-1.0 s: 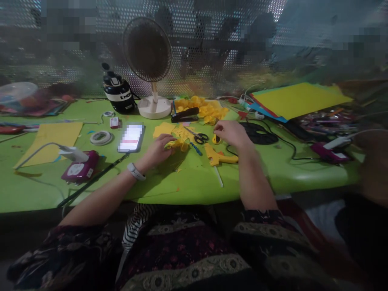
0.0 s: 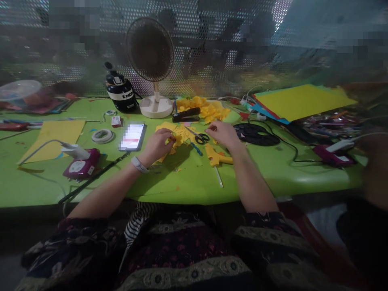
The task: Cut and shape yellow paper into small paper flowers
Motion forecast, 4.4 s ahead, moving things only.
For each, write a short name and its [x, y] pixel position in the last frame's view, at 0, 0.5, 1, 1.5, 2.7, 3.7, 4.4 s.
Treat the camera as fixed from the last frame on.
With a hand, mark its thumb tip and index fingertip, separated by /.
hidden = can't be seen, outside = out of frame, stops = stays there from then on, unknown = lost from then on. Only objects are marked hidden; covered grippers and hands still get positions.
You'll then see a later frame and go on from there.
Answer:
left hand: [173, 141]/[174, 142] [174, 140]/[173, 139] [170, 163]/[171, 165] [171, 161]/[172, 164] [170, 143]/[170, 143] [168, 141]/[168, 143] [171, 142]/[169, 141]
right hand: [206, 131]/[207, 132] [199, 137]/[202, 139] [201, 136]/[204, 137] [202, 135]/[204, 135] [205, 131]/[207, 131] [228, 122]/[229, 124] [194, 151]/[193, 150]

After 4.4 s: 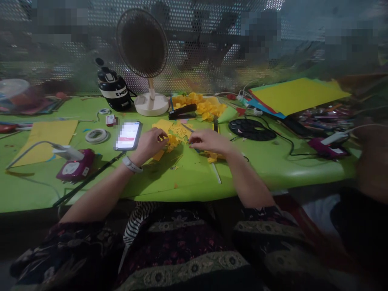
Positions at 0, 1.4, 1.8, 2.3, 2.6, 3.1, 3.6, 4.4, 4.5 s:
blue pen-like craft tool: [195, 146] [192, 130] [193, 130] [195, 129] [197, 129] [194, 128] [186, 137] stops
thin yellow paper strip: [165, 138] [177, 144] [176, 145] [175, 141] [176, 149] [172, 146] [172, 141] stops
left hand: [168, 140]/[166, 139] [178, 147]/[176, 146] [179, 147]/[176, 147] [181, 146]/[178, 141] [182, 146]/[185, 144] [175, 135]/[177, 137] stops
right hand: [192, 149]/[190, 148] [180, 130]/[184, 136] [179, 131]/[187, 136] [180, 128]/[188, 135] [182, 127]/[189, 133] [193, 118]/[189, 130] [179, 134]/[186, 143] stops

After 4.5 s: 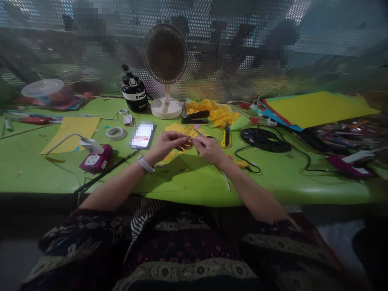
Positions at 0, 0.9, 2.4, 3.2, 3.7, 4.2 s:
left hand: [189, 139]/[189, 140] [188, 140]/[189, 139] [189, 139]/[187, 139] [188, 138]/[188, 138] [185, 134]/[181, 139] [186, 135]/[184, 135]
right hand: [191, 140]/[196, 149] [191, 141]/[195, 149] [191, 141]/[191, 149] [189, 142]/[191, 150] [186, 145]/[187, 140] [189, 141]/[187, 141]

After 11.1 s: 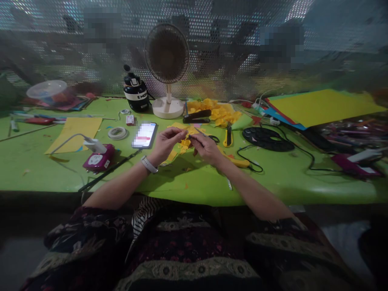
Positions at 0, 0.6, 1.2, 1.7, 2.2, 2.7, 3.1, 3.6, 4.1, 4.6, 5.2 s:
right hand: [190, 141]/[186, 140] [190, 140]/[188, 141] [190, 140]/[188, 140] [189, 141]/[187, 142] [186, 145]/[189, 145] [186, 146]/[192, 145] [188, 145]/[188, 147] [185, 148]/[194, 148] [188, 145]/[192, 148] [185, 147]/[193, 148] [186, 146]/[189, 145]

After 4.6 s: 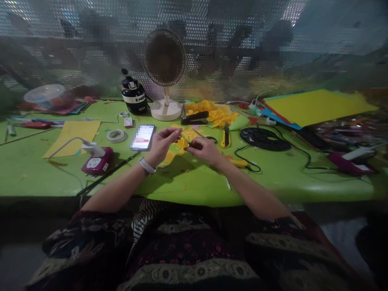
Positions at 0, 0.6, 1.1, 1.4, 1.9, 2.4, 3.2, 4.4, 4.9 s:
blue pen-like craft tool: [193, 145] [193, 145] [193, 144] [194, 143] [194, 143] [195, 143] [194, 145] [197, 142] [205, 136]
thin yellow paper strip: [182, 137] [181, 137] [181, 138] [180, 138] [182, 136] [183, 136] [181, 137] [186, 145] [188, 144]
left hand: [181, 131]/[180, 131] [180, 131]/[179, 132] [179, 130]/[178, 132] [178, 129]/[178, 132] [179, 130]/[180, 132] [182, 133]/[181, 133] [179, 129]/[177, 131] [187, 141]/[185, 144] [191, 142]/[189, 145]
right hand: [183, 148]/[191, 150] [184, 147]/[187, 146] [186, 146]/[186, 145] [186, 146]/[187, 143] [186, 145]/[187, 142] [187, 143]/[188, 146] [187, 145]/[192, 149] [187, 146]/[191, 146] [192, 135]/[197, 137]

